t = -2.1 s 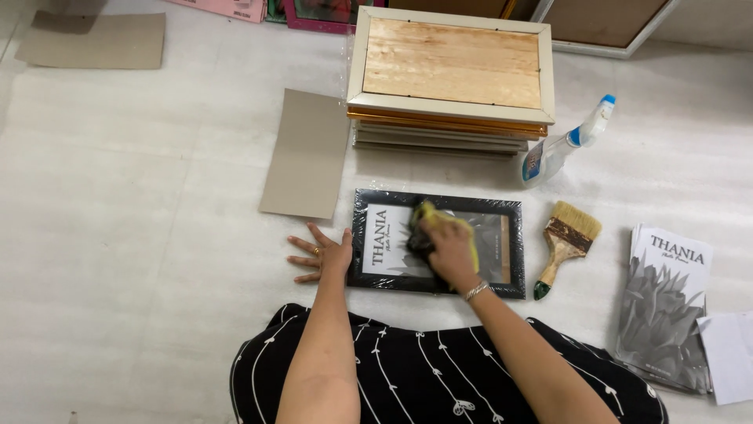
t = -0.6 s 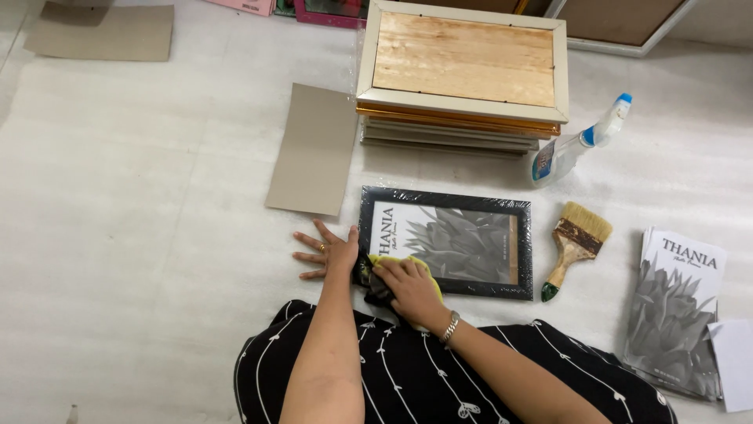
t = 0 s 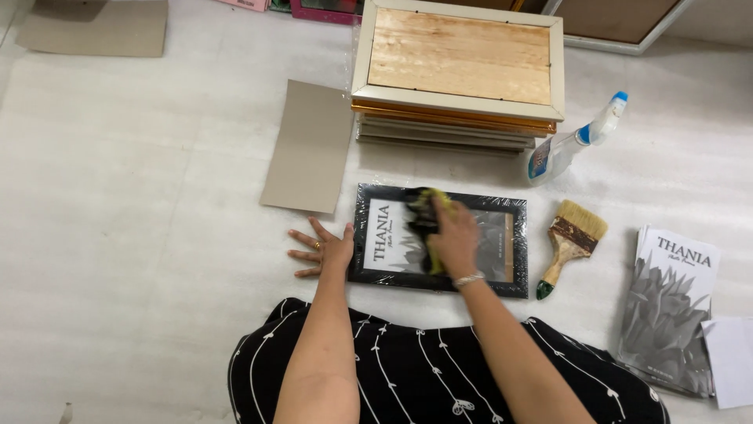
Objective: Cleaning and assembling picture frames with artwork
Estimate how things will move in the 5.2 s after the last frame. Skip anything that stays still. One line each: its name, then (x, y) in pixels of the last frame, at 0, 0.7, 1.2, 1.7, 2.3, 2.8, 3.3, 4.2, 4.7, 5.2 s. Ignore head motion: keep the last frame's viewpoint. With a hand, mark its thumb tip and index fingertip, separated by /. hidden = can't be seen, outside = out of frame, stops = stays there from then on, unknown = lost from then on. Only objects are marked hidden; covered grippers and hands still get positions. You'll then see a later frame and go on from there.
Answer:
yellow cloth with black trim: (427, 221) (370, 235) (482, 244) (387, 266) (392, 271) (494, 242) (368, 233) (370, 219) (493, 244) (378, 260)
right hand: (437, 234)/(436, 196) (372, 254)/(367, 217) (474, 262)/(495, 235) (406, 283)/(385, 253) (407, 283)/(385, 263) (498, 263)/(504, 234) (380, 251)/(372, 218) (376, 236)/(370, 206) (496, 262)/(502, 233) (390, 282)/(369, 248)

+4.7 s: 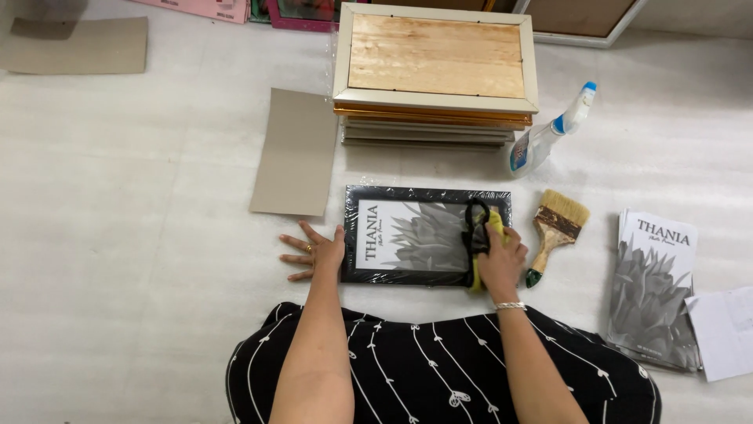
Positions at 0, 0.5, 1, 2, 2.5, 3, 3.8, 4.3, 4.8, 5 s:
yellow cloth with black trim: (480, 237) (367, 258) (452, 246) (472, 211) (419, 238) (381, 262) (368, 232) (382, 214) (433, 224) (357, 242)
right hand: (484, 254)/(488, 226) (381, 279)/(359, 247) (451, 266)/(452, 233) (472, 222)/(480, 190) (438, 251)/(418, 222) (402, 277)/(370, 253) (384, 241)/(360, 215) (394, 232)/(381, 199) (424, 232)/(440, 208) (357, 263)/(348, 227)

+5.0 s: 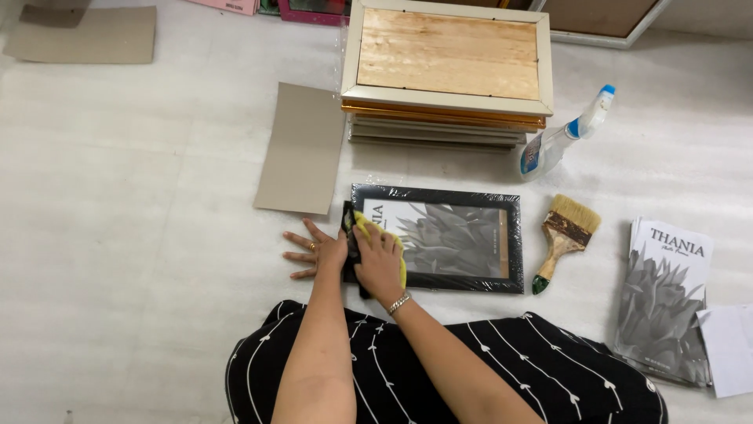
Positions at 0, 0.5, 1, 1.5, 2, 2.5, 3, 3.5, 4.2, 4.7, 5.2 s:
yellow cloth with black trim: (362, 241) (485, 241) (369, 263) (464, 249) (406, 237) (418, 231) (371, 211) (495, 216) (489, 211) (429, 229) (377, 260)
right hand: (362, 263)/(355, 226) (476, 260)/(491, 232) (383, 286)/(365, 249) (457, 267)/(472, 236) (413, 256)/(411, 219) (414, 248)/(426, 218) (382, 225)/(373, 191) (493, 232)/(508, 199) (486, 225)/(500, 194) (444, 244)/(430, 210) (400, 272)/(373, 245)

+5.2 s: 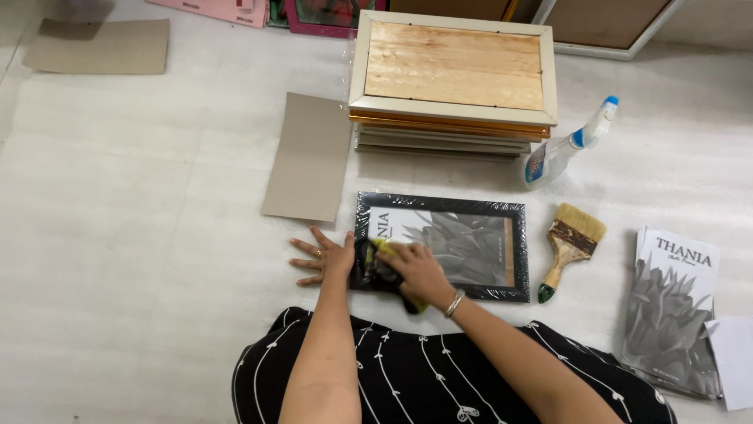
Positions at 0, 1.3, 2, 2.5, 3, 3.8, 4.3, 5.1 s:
yellow cloth with black trim: (382, 267) (470, 229) (409, 257) (465, 269) (568, 231) stops
black plastic-wrapped picture frame: (440, 246) (440, 246) (440, 246) (440, 246) (440, 246) (438, 247) (448, 258) (363, 221)
left hand: (348, 232)/(310, 229) (348, 231)/(309, 229) (348, 232)/(309, 229) (347, 232)/(309, 229) (348, 233)/(308, 229) (365, 254)/(347, 243) (362, 237)/(350, 244) (249, 264)/(268, 255)
right hand: (406, 279)/(379, 253) (474, 242)/(481, 208) (416, 277)/(408, 237) (474, 291)/(469, 253) (555, 237)/(575, 221) (520, 262)/(529, 261) (542, 268)/(539, 273) (503, 235)/(452, 241)

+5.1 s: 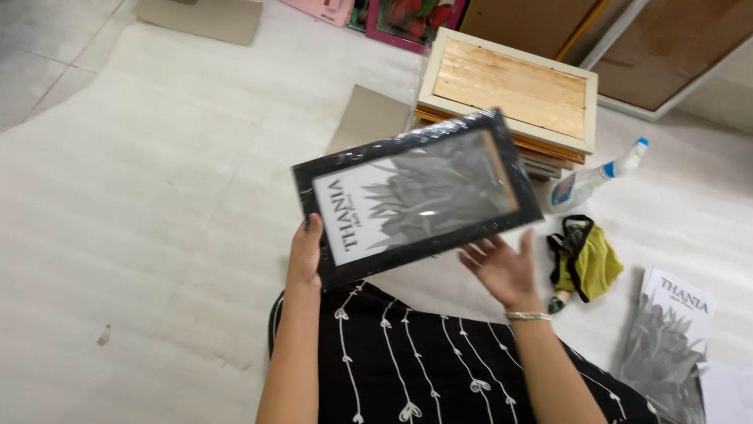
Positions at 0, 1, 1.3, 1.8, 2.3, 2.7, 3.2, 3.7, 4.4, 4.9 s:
black plastic-wrapped picture frame: (415, 197) (251, 213) (261, 213) (264, 221) stops
beige picture frame with wooden backing: (511, 90) (511, 90) (511, 90) (511, 90) (511, 90) (509, 88) (509, 86) (517, 175) (473, 254) (475, 253)
left hand: (312, 213)/(323, 213) (198, 270)/(212, 273) (215, 280)/(217, 294) (355, 218)/(329, 212) (426, 198)/(418, 185) (429, 105)/(414, 95) (429, 94)/(419, 87) (425, 181)/(412, 169) (399, 261)/(385, 243) (400, 261)/(386, 246)
right hand: (536, 230)/(491, 227) (303, 225)/(311, 219) (365, 255)/(364, 254) (476, 266)/(466, 262) (539, 210)/(534, 205) (563, 135)/(584, 126) (584, 125)/(584, 129) (603, 224)/(600, 222) (537, 291)/(542, 289) (528, 291)/(551, 286)

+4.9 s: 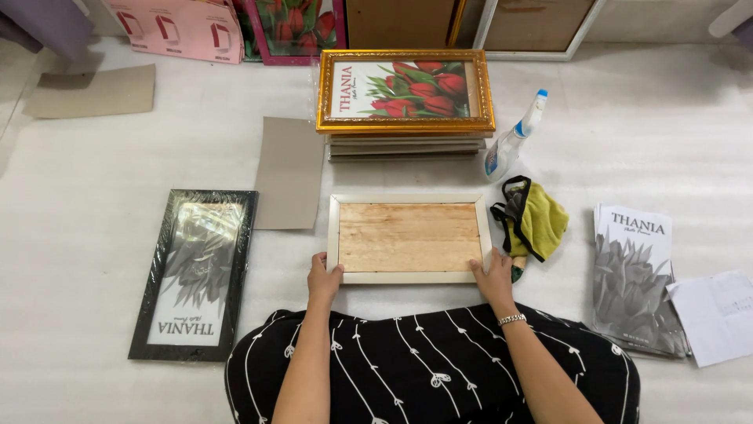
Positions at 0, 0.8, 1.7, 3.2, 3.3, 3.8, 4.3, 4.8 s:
yellow cloth with black trim: (531, 219) (531, 219) (531, 219) (531, 219) (531, 219) (530, 204) (566, 218) (572, 208)
wide wooden paintbrush: (519, 264) (519, 264) (519, 264) (519, 264) (519, 264) (519, 264) (519, 264) (541, 214)
left hand: (342, 266)/(327, 255) (342, 267)/(325, 255) (340, 257)/(327, 253) (335, 244)/(334, 252) (335, 244)/(331, 251) (340, 258)/(326, 247) (347, 255)/(320, 240) (343, 253)/(329, 238)
right hand: (469, 259)/(493, 248) (477, 260)/(497, 243) (485, 258)/(496, 248) (483, 244)/(485, 242) (479, 247)/(485, 245) (511, 232)/(513, 221) (526, 242)/(538, 228) (556, 227)/(560, 227)

